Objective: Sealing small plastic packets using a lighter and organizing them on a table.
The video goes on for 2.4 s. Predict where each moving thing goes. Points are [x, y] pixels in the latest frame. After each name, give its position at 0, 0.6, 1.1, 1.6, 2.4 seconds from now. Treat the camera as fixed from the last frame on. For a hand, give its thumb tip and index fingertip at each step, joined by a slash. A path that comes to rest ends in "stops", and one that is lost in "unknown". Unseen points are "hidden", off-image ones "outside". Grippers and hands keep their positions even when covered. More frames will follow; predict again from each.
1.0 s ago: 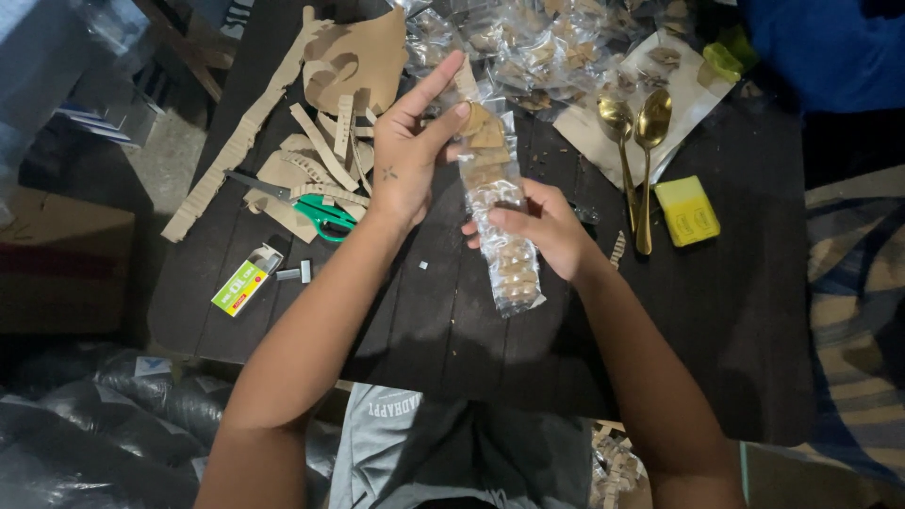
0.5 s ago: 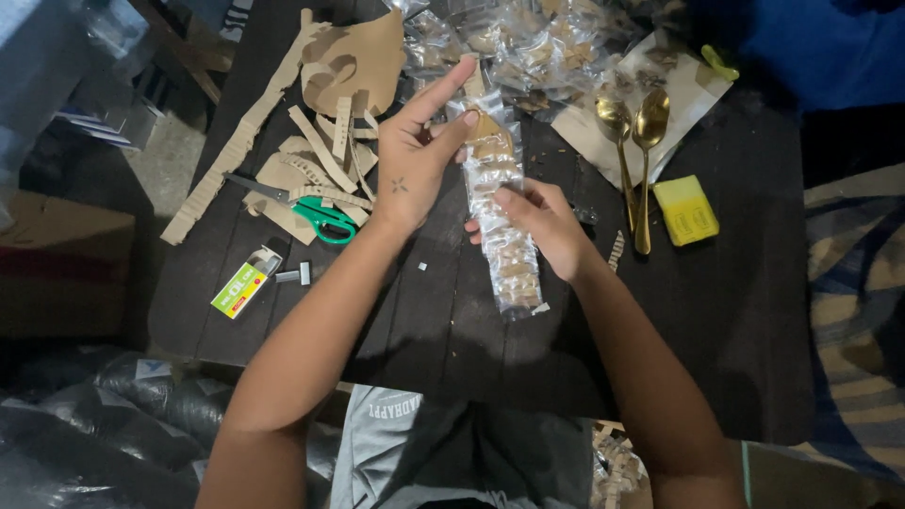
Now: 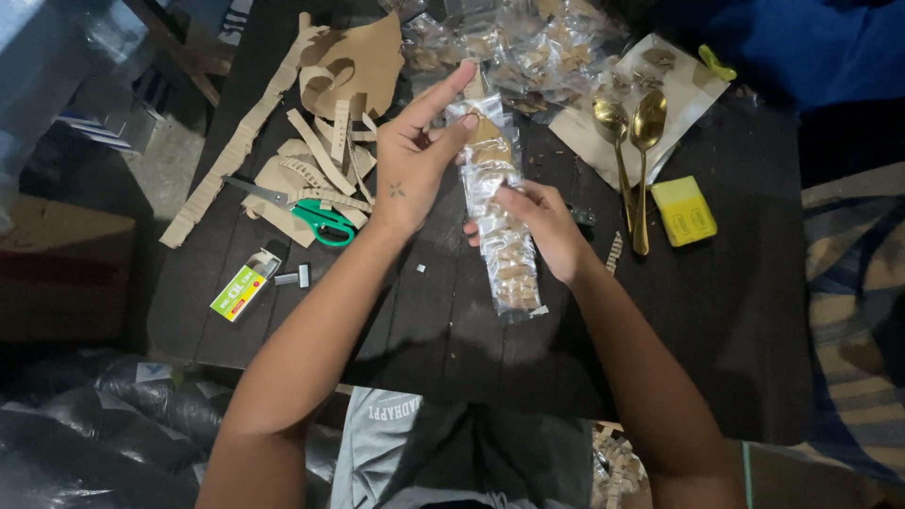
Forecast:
strip of clear plastic packets on cardboard: [498, 206] [521, 217] [508, 213] [518, 250] [515, 257]
small dark purple stapler: [583, 218] [566, 202] [555, 191] [578, 172] [583, 192]
left hand: [469, 119]/[465, 70] [503, 150]/[515, 101] [496, 152]/[515, 103] [537, 187]/[564, 145] [540, 197]/[575, 159]
right hand: [495, 191]/[475, 212] [574, 155]/[509, 196] [536, 211]/[535, 183] [567, 176]/[552, 167] [536, 223]/[549, 184]

